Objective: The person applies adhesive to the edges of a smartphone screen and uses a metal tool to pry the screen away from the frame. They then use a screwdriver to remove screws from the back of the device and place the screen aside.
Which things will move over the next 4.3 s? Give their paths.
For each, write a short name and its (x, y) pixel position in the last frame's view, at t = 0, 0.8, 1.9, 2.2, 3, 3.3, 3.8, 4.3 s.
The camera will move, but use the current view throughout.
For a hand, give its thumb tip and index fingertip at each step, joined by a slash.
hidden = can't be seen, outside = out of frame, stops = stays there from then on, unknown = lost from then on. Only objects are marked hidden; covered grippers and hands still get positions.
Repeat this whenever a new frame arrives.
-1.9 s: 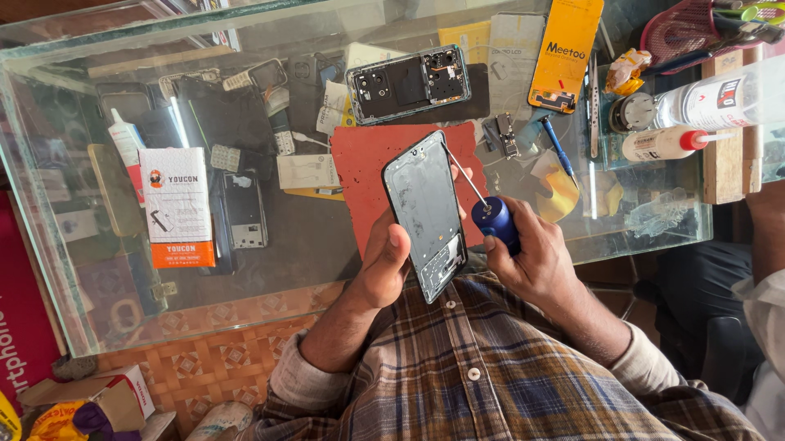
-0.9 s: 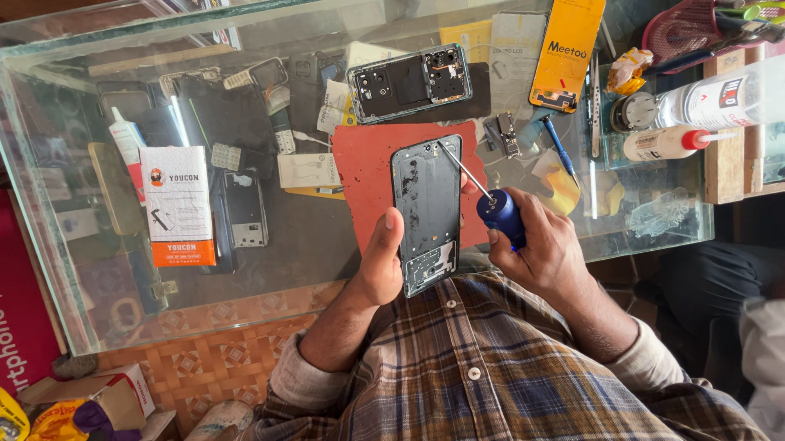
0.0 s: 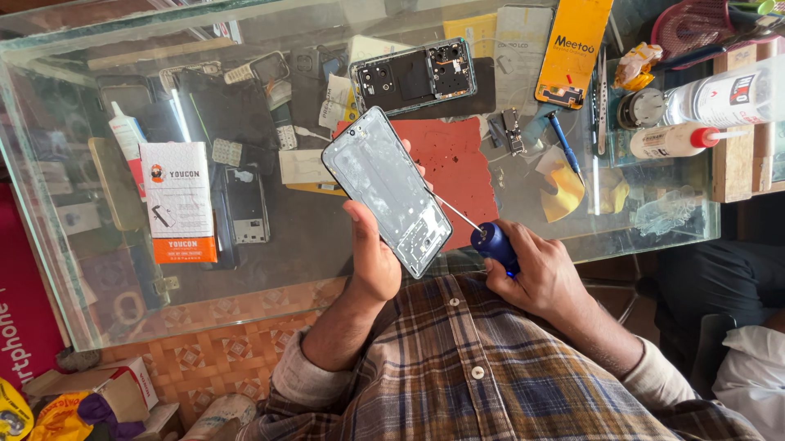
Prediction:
dark smartphone frame panel: (386, 191) (409, 204) (436, 222) stops
blue rotary tool with metal shaft: (493, 244) (492, 233) (522, 203) (526, 203) (537, 197) (534, 198) (541, 194) (534, 196)
left hand: (343, 207)/(380, 144) (376, 212)/(430, 177) (399, 204)/(424, 135) (398, 199)/(428, 134) (400, 193)/(446, 146) (409, 197)/(453, 159) (407, 200)/(461, 154) (413, 196)/(472, 181)
right hand: (490, 261)/(497, 223) (487, 251)/(494, 213) (512, 219)/(525, 177) (518, 217)/(529, 174) (529, 208)/(543, 171) stops

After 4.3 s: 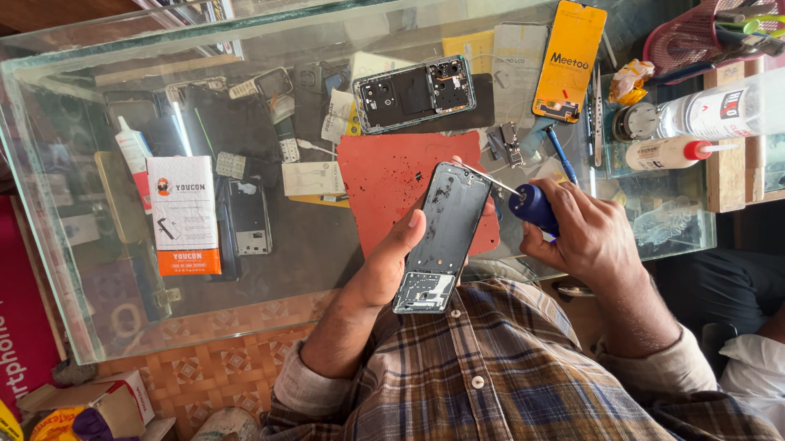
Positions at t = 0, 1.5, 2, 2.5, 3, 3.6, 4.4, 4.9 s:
dark smartphone frame panel: (442, 238) (433, 252) (414, 214) (395, 184) (363, 185) (370, 192) (384, 201) (387, 200)
blue rotary tool with metal shaft: (534, 207) (514, 199) (495, 209) (470, 229) (495, 256) (494, 255) (497, 245) (495, 251)
left hand: (416, 207)/(472, 192) (391, 193)/(462, 219) (387, 204)/(381, 176) (417, 185)/(387, 153) (385, 187)/(362, 166) (392, 193)/(382, 176) (403, 203)/(396, 183) (408, 204)/(382, 162)
right hand: (526, 219)/(539, 183) (483, 221)/(496, 193) (470, 226)/(481, 204) (454, 245)/(463, 225) (492, 274)/(496, 231) (488, 273)/(498, 232) (495, 259)/(504, 225) (492, 270)/(500, 229)

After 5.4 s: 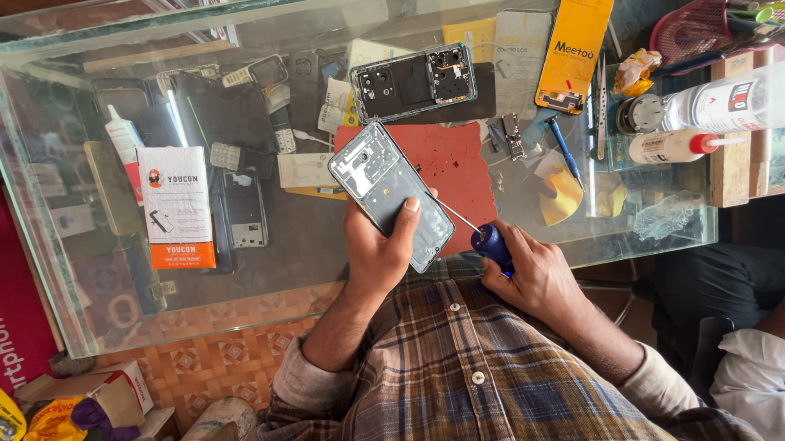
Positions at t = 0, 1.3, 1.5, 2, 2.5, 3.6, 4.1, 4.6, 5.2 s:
dark smartphone frame panel: (391, 196) (421, 211) (421, 212) (428, 216) (425, 214) (417, 188) stops
blue rotary tool with metal shaft: (492, 244) (488, 227) (488, 223) (492, 212) (501, 208) (463, 221) (417, 248) (419, 238) (421, 245)
slim metal blade tool: (601, 109) (601, 109) (601, 109) (601, 109) (601, 109) (601, 109) (599, 89) (563, 171) (499, 193)
left hand: (412, 202)/(397, 179) (438, 220)/(433, 199) (438, 222)/(434, 200) (442, 224)/(433, 197) (436, 221)/(430, 194) (462, 207)/(452, 178) (440, 199)/(445, 219) (446, 218)/(443, 225) (450, 224)/(440, 230)
right hand: (486, 262)/(495, 223) (485, 244)/(491, 204) (483, 239)/(490, 202) (488, 228)/(496, 191) (498, 223)/(506, 187) (456, 248)/(470, 190) (584, 126)/(599, 117) (573, 180)/(573, 149) (505, 205)/(497, 196)

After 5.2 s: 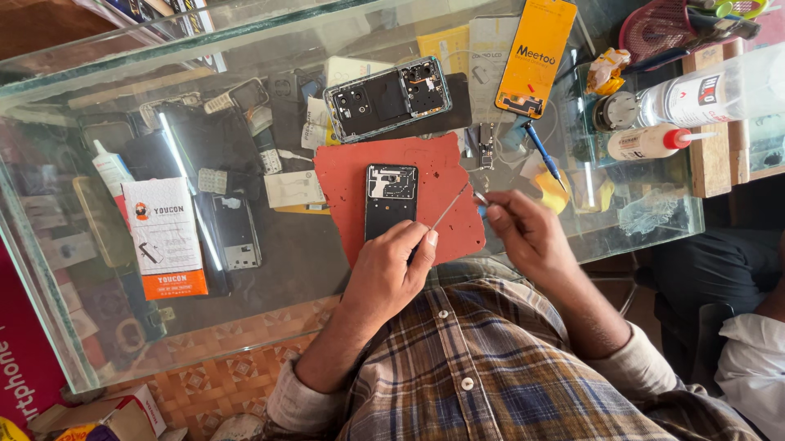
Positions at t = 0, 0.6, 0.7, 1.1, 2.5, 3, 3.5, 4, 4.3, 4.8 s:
dark smartphone frame panel: (390, 211) (390, 211) (390, 211) (390, 211) (390, 211) (390, 211) (394, 226) (393, 226) (392, 233) (388, 236)
blue rotary tool with metal shaft: (408, 257) (423, 274) (424, 274) (415, 306) (414, 252) (473, 209) (482, 228) (482, 228) (488, 220) (497, 217)
slim metal blade tool: (482, 200) (482, 214) (486, 213) (492, 212) (546, 169) (558, 179) stops
left hand: (435, 235)/(427, 241) (451, 254)/(440, 263) (453, 258)/(442, 272) (451, 261)/(450, 291) (420, 215)/(431, 203) (427, 213)/(415, 185) (411, 196)/(385, 171) (401, 191)/(387, 160) (406, 198)/(404, 171) (405, 202)/(405, 175)
right hand: (490, 211)/(482, 202) (489, 218)/(485, 227) (494, 220)/(490, 227) (499, 219)/(495, 228) (544, 168)/(551, 162) (461, 226)/(469, 185) (469, 243)/(483, 206) (478, 244)/(480, 193) (483, 235)/(485, 189) (494, 231)/(491, 188)

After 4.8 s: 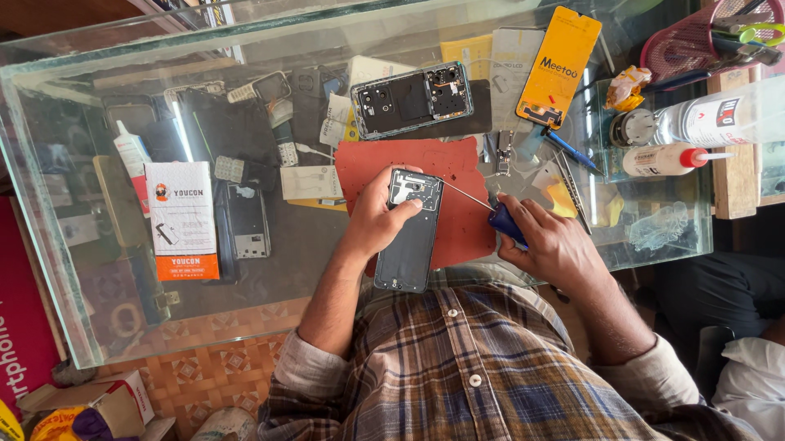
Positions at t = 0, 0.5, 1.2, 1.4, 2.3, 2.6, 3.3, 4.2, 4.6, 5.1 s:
left hand: (418, 202)/(420, 175) (417, 203)/(419, 176) (420, 211)/(428, 184) (421, 213)/(429, 187) (424, 212)/(429, 186) (423, 211)/(431, 186) (425, 213)/(432, 188) (429, 216)/(437, 192) stops

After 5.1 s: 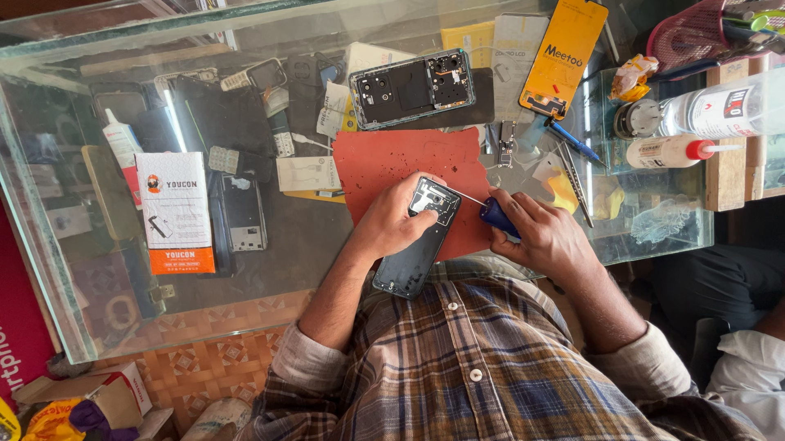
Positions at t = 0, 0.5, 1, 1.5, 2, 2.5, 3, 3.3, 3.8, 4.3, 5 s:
dark smartphone frame panel: (417, 238) (417, 238) (417, 238) (410, 246) (408, 250) (408, 252) (409, 254) (408, 254) (417, 254) (420, 154) (376, 151)
blue rotary tool with metal shaft: (499, 216) (500, 217) (501, 219) (503, 220) (508, 222) (507, 223) (507, 223) (506, 224) (482, 215) (492, 210) (487, 230)
left hand: (431, 214)/(439, 188) (432, 214)/(441, 188) (432, 215)/(441, 191) (435, 216)/(443, 198) (439, 200)/(443, 203) (438, 202)/(441, 208) (439, 202)/(444, 209) (442, 205)/(446, 209) (412, 179)/(441, 190) (425, 207)/(413, 147) (396, 155)/(373, 136)
right hand: (497, 234)/(495, 187) (499, 233)/(495, 188) (499, 235)/(495, 190) (503, 236)/(496, 190) (510, 237)/(499, 192) (510, 237)/(498, 194) (510, 238)/(499, 195) (509, 239)/(500, 196) (460, 234)/(468, 196) (465, 194)/(486, 178) (479, 242)/(488, 194)

